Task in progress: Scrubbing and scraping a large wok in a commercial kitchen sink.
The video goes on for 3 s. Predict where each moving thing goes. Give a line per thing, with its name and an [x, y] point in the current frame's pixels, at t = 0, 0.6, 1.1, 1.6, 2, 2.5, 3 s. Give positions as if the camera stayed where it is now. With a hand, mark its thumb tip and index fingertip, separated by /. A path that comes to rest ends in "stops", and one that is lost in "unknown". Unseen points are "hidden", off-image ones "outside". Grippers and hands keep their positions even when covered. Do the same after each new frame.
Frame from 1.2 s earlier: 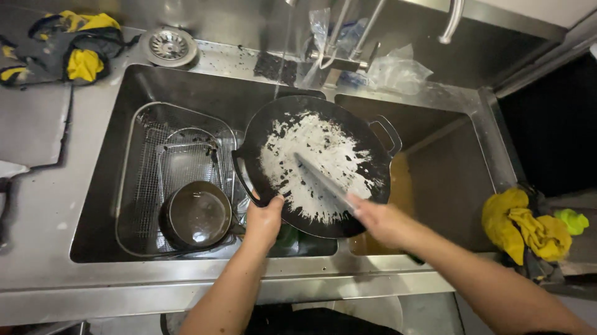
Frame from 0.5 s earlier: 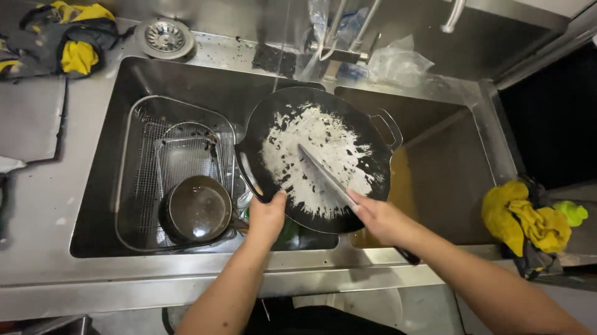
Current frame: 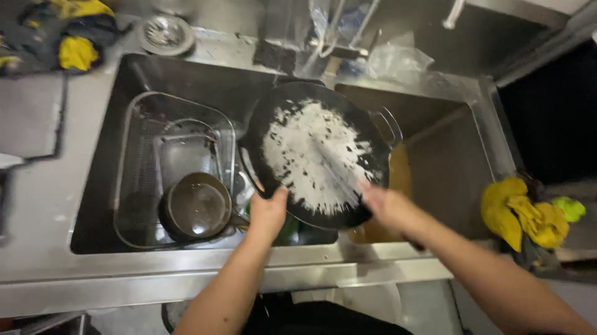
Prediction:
large kitchen knife: [360, 190] [358, 196] [357, 198] [355, 194] [360, 194] [349, 205] [374, 201]
right hand: [363, 199]/[357, 183] [363, 197]/[357, 184] [361, 200]/[355, 183] [359, 198]/[354, 182] [363, 194]/[358, 178] [358, 215]/[351, 191] [379, 208]/[374, 189]

